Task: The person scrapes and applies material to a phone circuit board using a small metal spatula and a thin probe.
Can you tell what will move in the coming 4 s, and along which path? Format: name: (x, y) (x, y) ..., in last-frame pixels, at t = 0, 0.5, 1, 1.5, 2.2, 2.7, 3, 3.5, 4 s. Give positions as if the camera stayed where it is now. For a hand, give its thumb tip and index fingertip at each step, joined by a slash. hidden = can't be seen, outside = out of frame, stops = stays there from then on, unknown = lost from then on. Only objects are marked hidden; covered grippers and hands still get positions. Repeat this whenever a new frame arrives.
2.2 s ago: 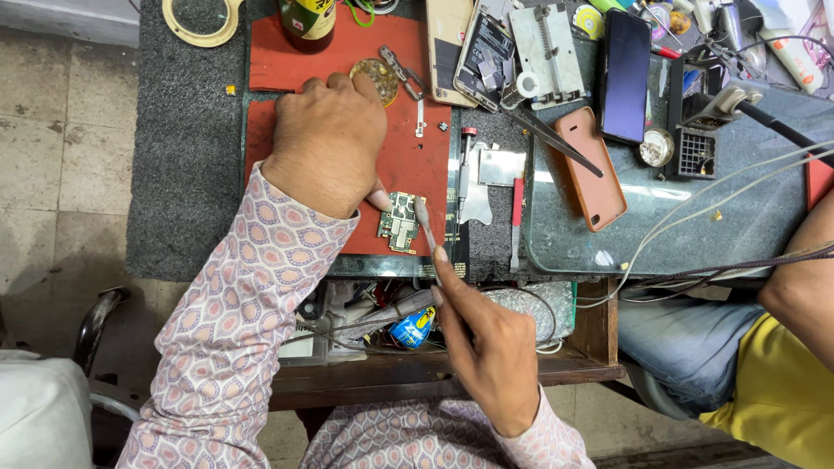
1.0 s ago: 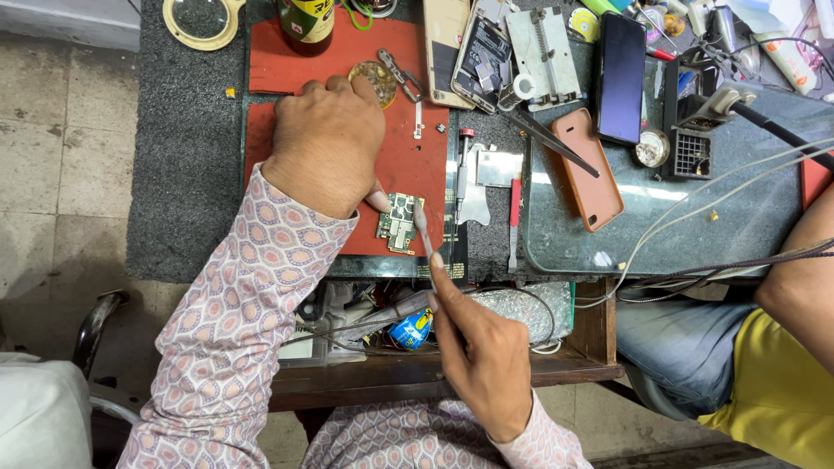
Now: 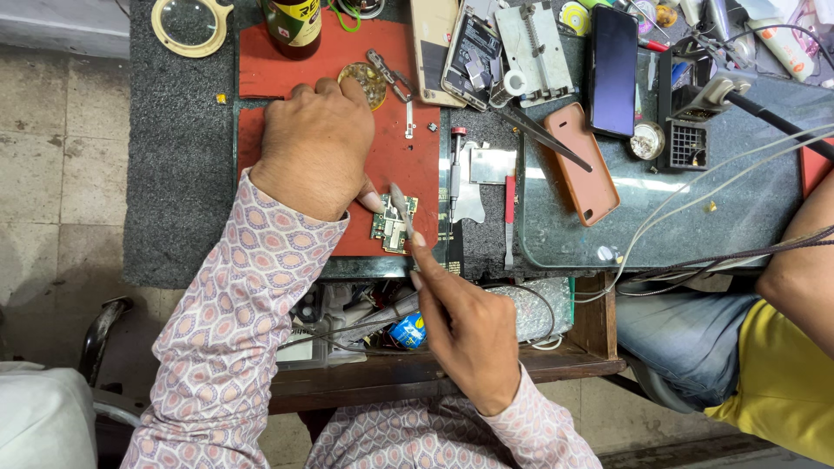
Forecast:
small gray spatula-like tool: (404, 215) (409, 260) (394, 210) (412, 248) (396, 209) (413, 259) (419, 236) (410, 211) (414, 259)
right hand: (423, 285)/(417, 234) (427, 333)/(421, 279) (401, 280)/(396, 225) (427, 322)/(425, 269) (404, 278)/(401, 226) (425, 329)/(425, 275) (429, 303)/(429, 252) (423, 278)/(419, 228) (427, 329)/(426, 275)

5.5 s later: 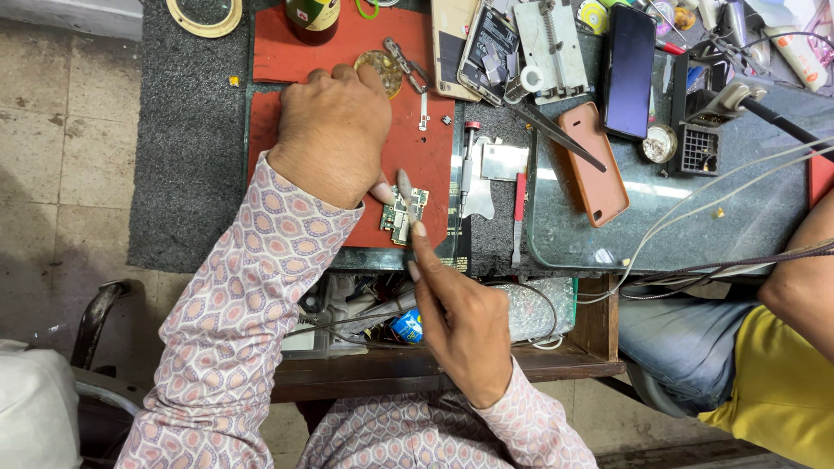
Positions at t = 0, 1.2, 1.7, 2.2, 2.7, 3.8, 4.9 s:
small gray spatula-like tool: (409, 203) (407, 206) (420, 259) (426, 213) (421, 261) (431, 212) (467, 216)
left hand: (383, 203)/(352, 93) (382, 202)/(350, 93) (380, 203)/(350, 98) (382, 207)/(348, 93) (382, 204)/(349, 98) (383, 207)/(349, 95) (414, 257)/(409, 191)
right hand: (417, 275)/(417, 222) (410, 278)/(410, 224) (430, 333)/(430, 276) (429, 282)/(431, 229) (431, 335)/(431, 282) (434, 279)/(437, 228) (473, 257)/(483, 214)

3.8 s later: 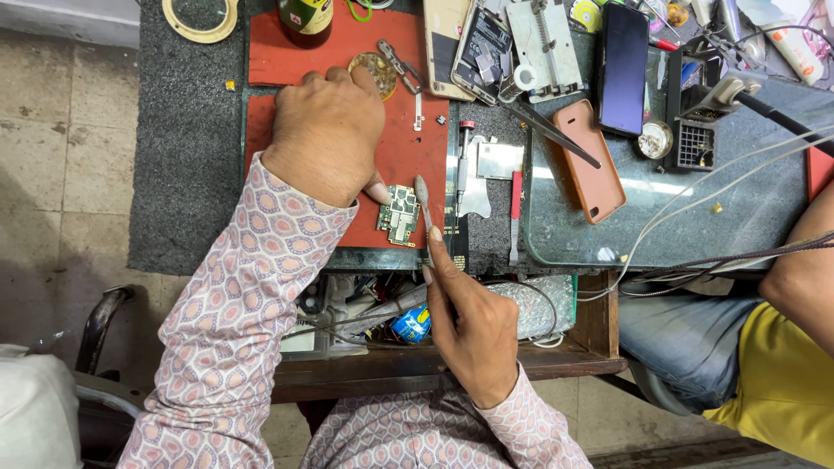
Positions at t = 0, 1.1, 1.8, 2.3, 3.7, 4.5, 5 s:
small gray spatula-like tool: (426, 210) (462, 213) (415, 201) (403, 191) (401, 197) (395, 187) (404, 202)
green phone circuit board: (400, 212) (401, 213) (383, 203) stops
left hand: (379, 205)/(345, 94) (410, 254)/(404, 189) (399, 241)/(370, 173) (404, 234)/(369, 180) (396, 224)/(371, 180) stops
right hand: (430, 277)/(432, 225) (469, 254)/(478, 211) (433, 247)/(423, 199) (425, 241)/(408, 191) (421, 247)/(407, 199) (417, 242)/(402, 189) (422, 256)/(411, 207)

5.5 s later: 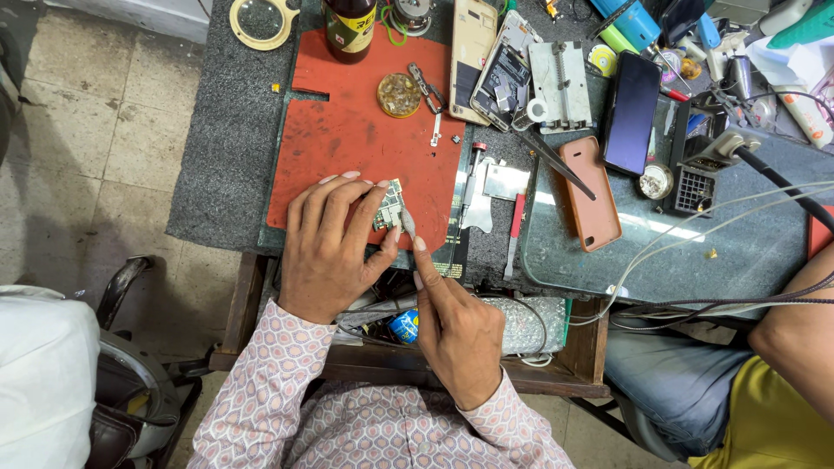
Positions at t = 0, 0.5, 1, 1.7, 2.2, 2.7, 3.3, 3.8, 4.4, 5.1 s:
small gray spatula-like tool: (412, 231) (408, 220) (400, 197) (393, 182) (394, 183) (398, 203) (404, 225) (394, 188) (404, 225) (390, 199)
left hand: (396, 229)/(379, 187) (396, 227)/(379, 185) (393, 225)/(379, 183) (391, 229)/(375, 186) (388, 224)/(374, 182) (388, 222)/(374, 178) (387, 221)/(375, 176) (381, 219)/(374, 176) (383, 216)/(373, 174) (377, 220)/(367, 174)
right hand: (422, 287)/(418, 238) (420, 273)/(414, 226) (415, 250)/(407, 200) (405, 231)/(400, 186) (403, 232)/(399, 189) (410, 258)/(405, 208) (417, 285)/(413, 232) (401, 245)/(401, 193) (415, 282)/(412, 233) (400, 249)/(399, 200)

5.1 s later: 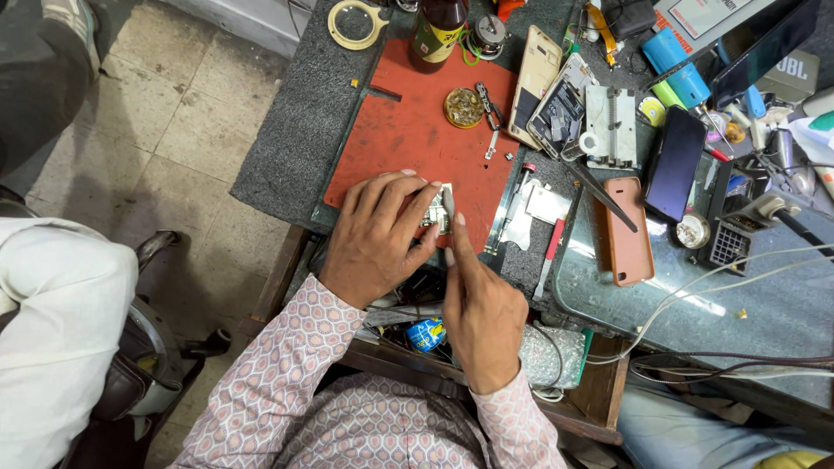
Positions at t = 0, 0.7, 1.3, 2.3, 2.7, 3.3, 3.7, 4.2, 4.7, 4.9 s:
small gray spatula-like tool: (451, 211) (452, 233) (450, 199) (451, 210) (449, 198) (452, 214) (454, 219) (449, 201) (452, 234) (450, 223)
right hand: (452, 259)/(460, 212) (452, 286)/(459, 237) (452, 249)/(457, 203) (451, 267)/(459, 216) (445, 255)/(458, 201) (449, 273)/(462, 219) (450, 276)/(461, 223) (449, 259)/(458, 207) (452, 292)/(461, 240) (450, 280)/(458, 228)

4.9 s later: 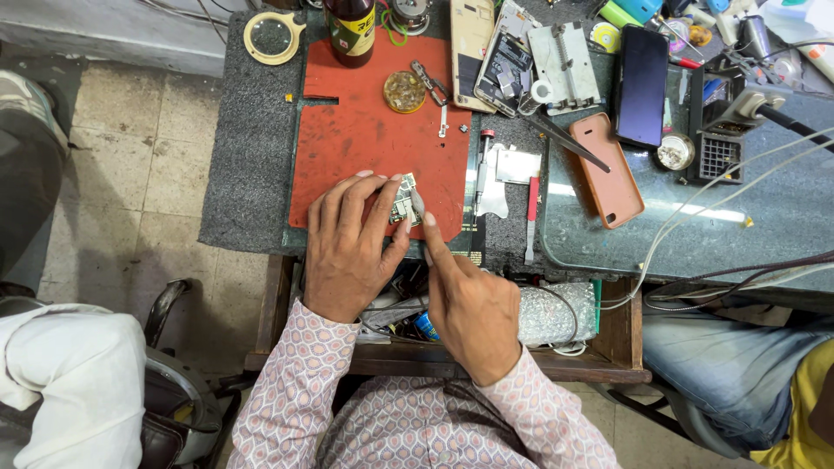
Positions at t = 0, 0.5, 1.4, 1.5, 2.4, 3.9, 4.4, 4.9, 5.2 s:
small gray spatula-like tool: (421, 211) (417, 198) (421, 218) (425, 225) (423, 223) (418, 220) (403, 192) (400, 192) (402, 215)
right hand: (435, 267)/(429, 214) (431, 254)/(425, 203) (437, 275)/(428, 221) (442, 285)/(433, 228) (438, 283)/(432, 225) (437, 282)/(425, 226) (421, 249)/(411, 197) (419, 249)/(403, 194) (424, 274)/(408, 218)

